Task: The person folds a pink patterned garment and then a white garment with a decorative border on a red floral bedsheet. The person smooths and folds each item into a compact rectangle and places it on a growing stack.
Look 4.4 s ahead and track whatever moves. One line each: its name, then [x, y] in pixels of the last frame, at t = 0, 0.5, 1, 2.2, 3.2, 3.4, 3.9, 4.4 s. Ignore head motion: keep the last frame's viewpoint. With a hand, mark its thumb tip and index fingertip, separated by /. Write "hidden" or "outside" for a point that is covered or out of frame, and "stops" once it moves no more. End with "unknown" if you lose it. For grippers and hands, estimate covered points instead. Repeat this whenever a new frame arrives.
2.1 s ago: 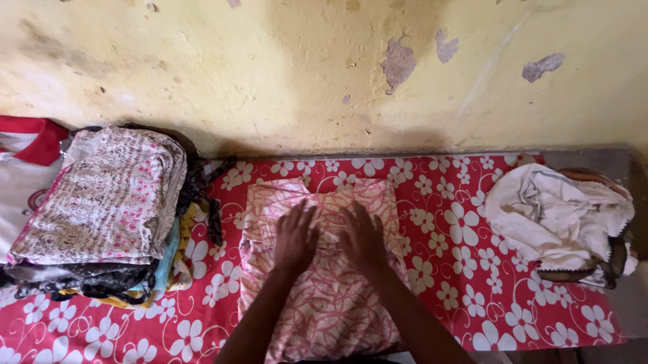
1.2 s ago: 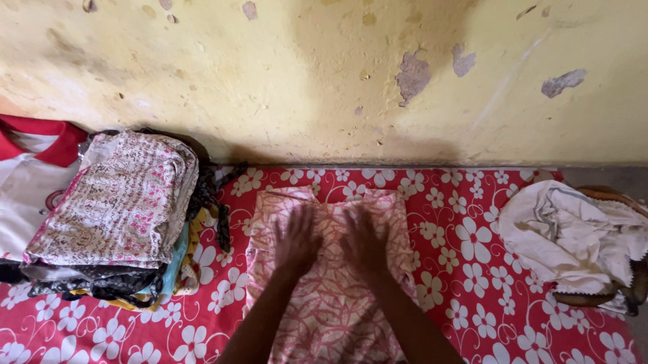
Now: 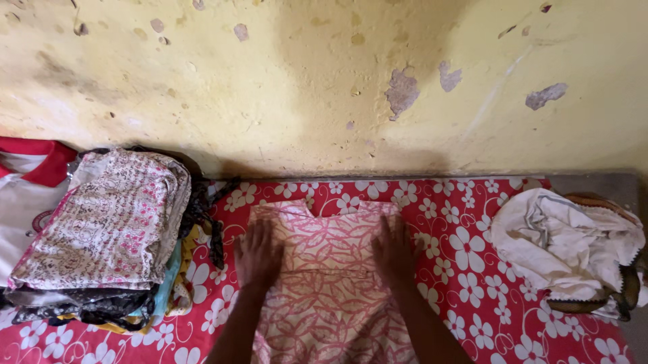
pink patterned garment: [327, 290] [327, 287] [331, 270] [332, 287] [334, 291] [335, 291] [336, 293] [334, 304]
left hand: [283, 241]/[267, 218] [264, 231]/[254, 224] [258, 204]/[247, 189] [259, 256]/[255, 237] [262, 245]/[250, 227] [268, 280]/[247, 270] [265, 334]/[248, 322] [252, 311]/[243, 323]
right hand: [374, 236]/[384, 215] [394, 230]/[389, 227] [399, 190]/[394, 184] [407, 248]/[412, 243] [398, 240]/[413, 226] [400, 278]/[419, 260] [419, 328]/[423, 320] [426, 302]/[431, 308]

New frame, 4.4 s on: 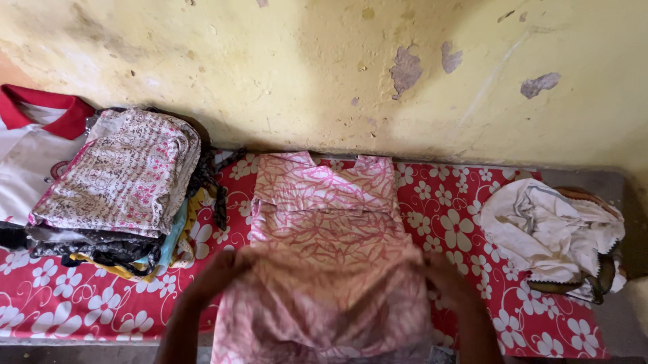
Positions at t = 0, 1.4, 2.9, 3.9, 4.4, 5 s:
pink patterned garment: [326, 263] [333, 267] [330, 244] [324, 236] [327, 239] [329, 242]
left hand: [251, 263]/[242, 274] [201, 297]/[222, 267] [245, 264]/[245, 268] [268, 194]/[261, 187] [268, 192]/[264, 190] [256, 189]/[253, 186]
right hand: [409, 266]/[413, 273] [513, 284]/[475, 262] [417, 257]/[415, 251] [367, 209]/[374, 197] [381, 198]/[391, 192] [406, 209]/[412, 204]

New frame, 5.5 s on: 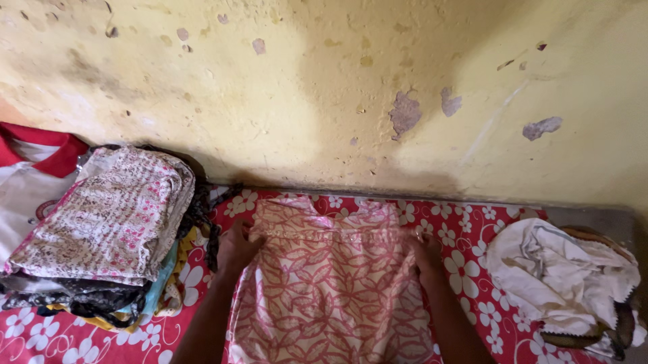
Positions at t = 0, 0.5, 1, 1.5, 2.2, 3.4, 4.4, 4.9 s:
left hand: [262, 239]/[248, 227] [258, 238]/[236, 223] [249, 238]/[250, 239] [245, 219]/[250, 217] [305, 298]/[287, 262] [279, 296]/[255, 264] [282, 311]/[262, 281] [252, 263]/[238, 245]
right hand: [409, 241]/[417, 240] [416, 243]/[417, 237] [406, 235]/[407, 227] [411, 215]/[409, 226] [360, 277]/[370, 248] [345, 278]/[351, 247] [276, 264]/[272, 236] [325, 263]/[326, 236]

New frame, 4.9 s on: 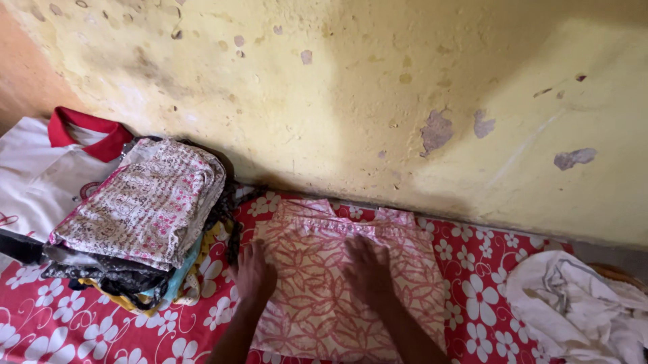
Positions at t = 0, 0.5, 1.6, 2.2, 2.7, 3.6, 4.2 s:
pink patterned garment: [346, 283] [346, 283] [366, 265] [347, 298] [343, 301] [336, 307] [336, 310]
left hand: [271, 263]/[260, 244] [284, 270]/[284, 259] [246, 224]/[244, 240] [271, 241]/[265, 241] [272, 268]/[266, 269] [258, 287]/[251, 284] [247, 300]/[241, 298]
right hand: [342, 271]/[346, 244] [387, 282]/[396, 262] [487, 283]/[477, 278] [437, 277]/[445, 272] [426, 303]/[431, 301] [412, 336]/[410, 336] [309, 317]/[303, 286]

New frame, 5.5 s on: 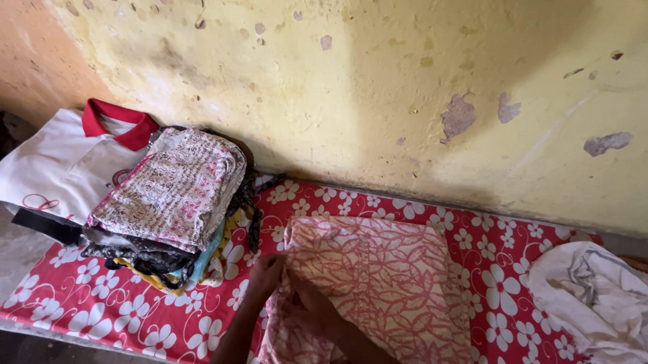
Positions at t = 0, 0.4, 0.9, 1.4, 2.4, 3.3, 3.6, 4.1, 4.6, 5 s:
pink patterned garment: [364, 293] [363, 292] [362, 287] [362, 282] [362, 271] [361, 284] [363, 283] [362, 285] [365, 276] [365, 279]
left hand: [283, 259]/[281, 266] [301, 231]/[294, 231] [302, 228]/[298, 232] [306, 216]/[306, 215] [306, 207]/[299, 192] [447, 310]/[435, 301] [445, 311]/[444, 289] [442, 312]/[437, 308] [440, 325]/[429, 284] [443, 321]/[436, 290]
right hand: [282, 307]/[289, 267] [281, 307]/[287, 268] [283, 303]/[287, 264] [284, 306]/[290, 264] [457, 271]/[459, 267] [447, 316]/[450, 313] [446, 315]/[442, 305] [445, 276]/[448, 265] [445, 257]/[442, 250] [443, 237]/[445, 232]

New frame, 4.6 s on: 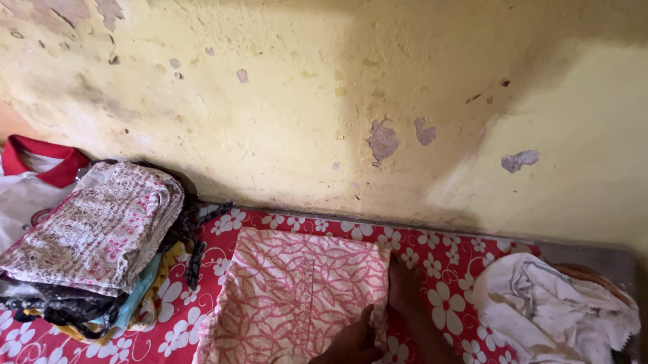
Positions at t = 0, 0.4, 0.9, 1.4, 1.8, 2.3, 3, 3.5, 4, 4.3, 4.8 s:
pink patterned garment: [304, 303] [306, 306] [305, 308] [302, 314] [298, 322] [292, 323] [292, 323] [292, 323] [301, 298] [295, 254] [294, 291]
left hand: [377, 350]/[369, 307] [381, 346]/[376, 312] [325, 318]/[327, 307] [212, 311]/[202, 298] [212, 319]/[207, 321] [221, 319]/[205, 299] [254, 320]/[237, 291] [246, 275]/[235, 251] [250, 228]/[242, 226] [234, 194]/[231, 186] [196, 325]/[207, 306]
right hand: [387, 277]/[384, 269] [386, 255]/[389, 250] [387, 280]/[391, 279] [378, 322]/[375, 337] [383, 329]/[387, 330] [383, 329]/[396, 318] [338, 322]/[357, 295] [362, 284]/[368, 257] [376, 253]/[387, 242] [397, 216]/[404, 208] [397, 342]/[394, 331]

